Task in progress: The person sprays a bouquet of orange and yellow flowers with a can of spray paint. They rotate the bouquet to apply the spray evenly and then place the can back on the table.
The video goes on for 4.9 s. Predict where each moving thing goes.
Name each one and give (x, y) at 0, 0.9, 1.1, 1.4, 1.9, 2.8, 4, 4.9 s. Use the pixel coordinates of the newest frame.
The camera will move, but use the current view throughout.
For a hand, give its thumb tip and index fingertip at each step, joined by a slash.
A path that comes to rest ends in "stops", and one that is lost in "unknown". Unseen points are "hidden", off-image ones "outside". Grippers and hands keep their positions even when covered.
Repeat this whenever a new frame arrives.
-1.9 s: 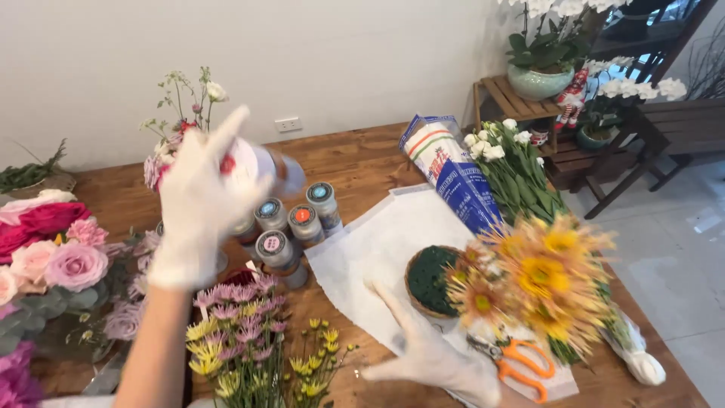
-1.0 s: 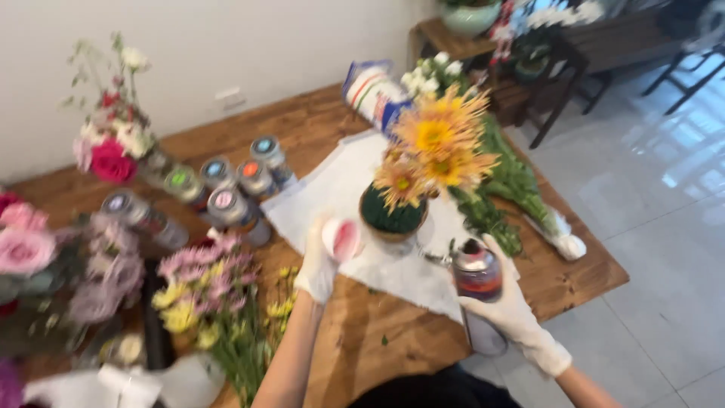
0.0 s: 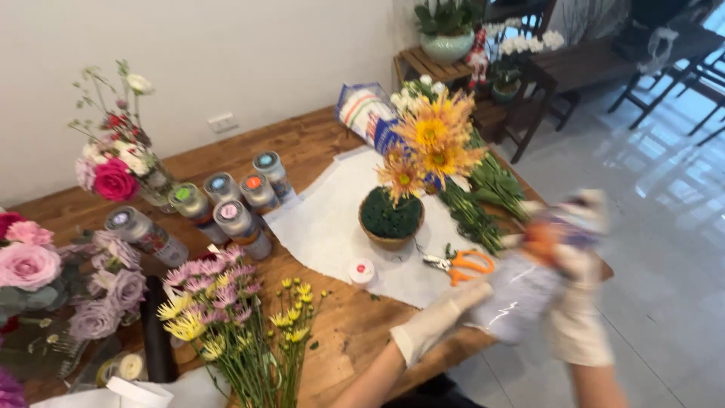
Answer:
lavender-labelled spray paint can: (532, 272) (610, 242) (599, 249) (586, 232) (612, 145) (533, 120) (548, 132) (560, 193)
orange and yellow flower bouquet: (431, 145) (437, 131) (446, 134) (452, 130) (456, 136) (439, 143) (440, 141) (438, 132)
left hand: (484, 287)/(507, 280) (403, 138)/(414, 119) (410, 133)/(418, 121) (419, 126)/(421, 112) (415, 119)/(442, 105) (396, 142)/(411, 125) (381, 140)/(411, 128) (457, 177)/(396, 111)
right hand: (580, 249)/(586, 208) (625, 214)/(600, 223) (620, 202)/(578, 208) (604, 189)/(582, 169) (590, 145)/(646, 11) (501, 154)/(469, 68) (513, 162)/(487, 88) (532, 218)/(540, 122)

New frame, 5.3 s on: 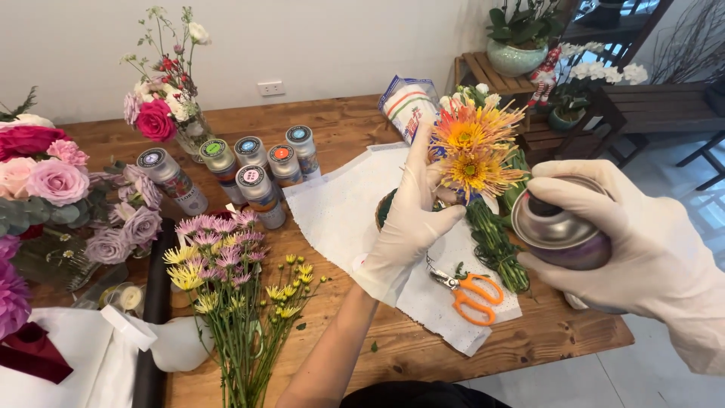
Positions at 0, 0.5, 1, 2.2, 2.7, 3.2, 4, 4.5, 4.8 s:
lavender-labelled spray paint can: (571, 238) (574, 237) (567, 252) (687, 252) (670, 235) (658, 232) (657, 237) (668, 227) (654, 232)
orange and yellow flower bouquet: (472, 153) (468, 151) (470, 149) (462, 154) (472, 164) (465, 167) (471, 172) (488, 163) (488, 163)
left hand: (464, 207)/(427, 119) (456, 209)/(426, 122) (459, 207)/(433, 117) (543, 203)/(467, 188) (534, 204)/(504, 182) (525, 206)/(499, 179) (546, 227)/(511, 201) (511, 61)/(476, 127) (519, 78)/(474, 144)
right hand: (530, 255)/(537, 182) (526, 254)/(541, 179) (527, 271)/(532, 192) (644, 259)/(667, 161) (620, 241)/(636, 167) (608, 237)/(629, 162) (609, 245)/(630, 166) (620, 226)/(657, 142) (608, 230)/(644, 145)

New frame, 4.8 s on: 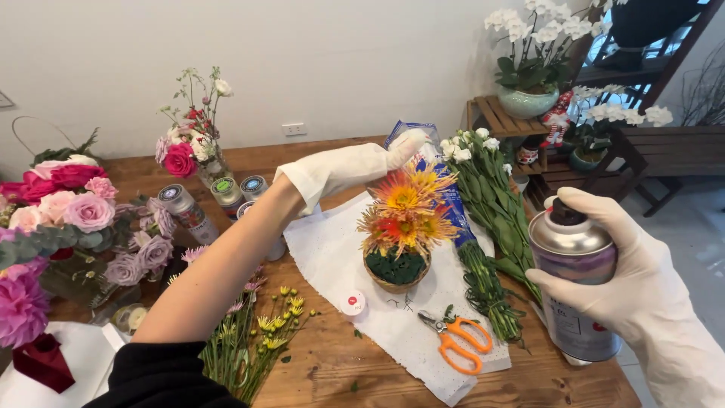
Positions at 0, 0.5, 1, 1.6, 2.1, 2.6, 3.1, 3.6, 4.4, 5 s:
lavender-labelled spray paint can: (575, 283) (557, 276) (564, 269) (551, 253) (555, 266) (576, 269) (537, 202) (474, 169) (464, 174) (474, 186)
orange and yellow flower bouquet: (407, 211) (425, 231) (426, 234) (423, 233) (418, 230) (411, 217) (411, 217) (404, 223) (426, 226) (438, 231)
left hand: (421, 139)/(408, 191) (432, 165)/(435, 214) (438, 169)/(439, 226) (433, 171)/(435, 226) (426, 167)/(425, 220) (334, 157)/(351, 167) (400, 224)/(424, 211) (387, 195)/(401, 192) (391, 185)/(394, 199) (393, 186)/(397, 198)
right hand: (536, 278)/(562, 198) (516, 272)/(546, 190) (520, 267)/(539, 184) (506, 256)/(515, 178) (511, 266)/(521, 184) (542, 255)/(582, 177) (530, 207)/(535, 114) (457, 192)/(447, 111) (457, 193)/(420, 134) (455, 210)/(426, 142)

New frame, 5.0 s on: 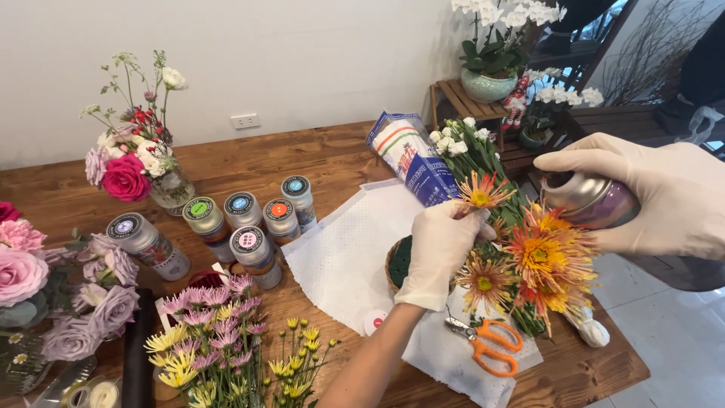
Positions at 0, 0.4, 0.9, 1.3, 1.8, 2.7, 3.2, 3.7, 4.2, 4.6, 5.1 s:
lavender-labelled spray paint can: (617, 215) (640, 228) (677, 344) (539, 404) (462, 343) (473, 333) (466, 353) (472, 354) (540, 404) (543, 390) (555, 405)
orange and yellow flower bouquet: (530, 256) (526, 253) (529, 233) (535, 235) (523, 228) (534, 226) (527, 231) (534, 234) (538, 242) (524, 234) (516, 224)
left hand: (483, 212)/(492, 226) (489, 212)/(494, 231) (404, 275)/(405, 242) (454, 252)/(473, 233) (446, 232)/(444, 223) (453, 240)/(446, 226) (438, 249)/(438, 240) (443, 251)/(441, 235) (478, 287)/(468, 259) (470, 269)/(478, 263) (459, 272)/(456, 253)
right hand: (580, 241)/(540, 163) (587, 239)/(569, 161) (621, 341)/(631, 267) (510, 403)/(503, 321) (420, 338)/(434, 258) (437, 309)/(475, 249) (431, 339)/(450, 271) (435, 347)/(453, 279) (495, 392)/(528, 329) (497, 371)/(536, 314) (512, 392)/(551, 330)

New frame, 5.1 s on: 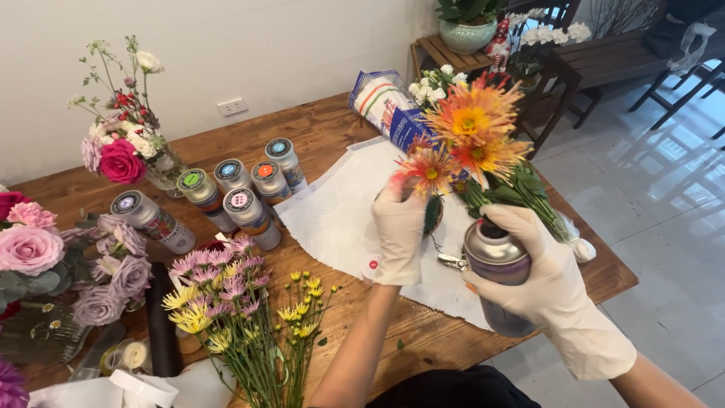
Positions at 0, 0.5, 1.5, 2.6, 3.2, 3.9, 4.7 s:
lavender-labelled spray paint can: (501, 278) (537, 281) (548, 272) (605, 186) (595, 178) (586, 158) (556, 194)
orange and yellow flower bouquet: (467, 136) (462, 142) (457, 140) (421, 153) (423, 155) (470, 141) (470, 141)
left hand: (421, 190)/(416, 173) (438, 188)/(420, 187) (450, 188)/(438, 180) (449, 173)/(446, 190) (446, 175)/(442, 192) (473, 196)/(469, 210) (365, 206)/(351, 202)
right hand: (467, 277)/(491, 214) (493, 276)/(521, 201) (503, 261)/(530, 198) (562, 196)/(565, 130) (557, 187)/(559, 124) (553, 168)/(550, 94) (531, 213)/(522, 138)

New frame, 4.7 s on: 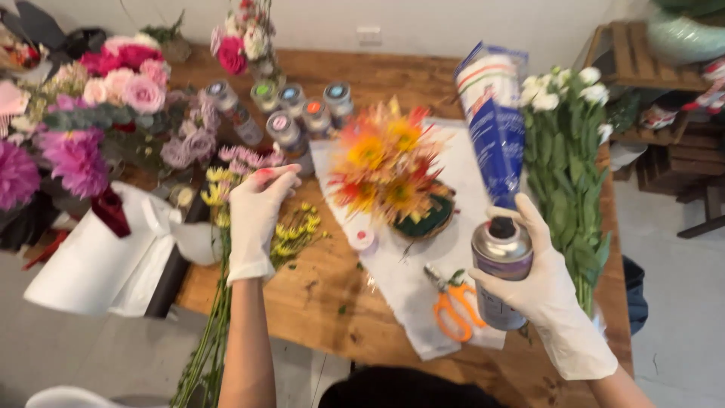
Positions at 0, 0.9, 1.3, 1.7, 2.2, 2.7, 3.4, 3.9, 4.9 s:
lavender-labelled spray paint can: (502, 275) (355, 334) (306, 323) (292, 281) (287, 265) (286, 277) (331, 291) (323, 290) (319, 201)
white spray can cap with red sticker: (361, 238) (347, 260) (322, 264) (293, 230) (277, 213) (300, 225) (303, 259) (285, 268) (289, 181)
left hand: (305, 177)/(301, 167) (346, 246)/(370, 244) (334, 253)/(341, 248) (300, 210)/(301, 204) (286, 188)/(281, 183) (306, 207)/(307, 211) (306, 283)/(304, 258) (290, 283)/(306, 246) (298, 194)/(297, 175)
right hand: (461, 276)/(509, 196) (336, 309)/(397, 257) (269, 293)/(325, 232) (263, 262)/(301, 190) (262, 244)/(291, 183) (260, 244)/(301, 199) (290, 280)/(324, 240) (293, 310)/(330, 260) (301, 206)/(329, 182)

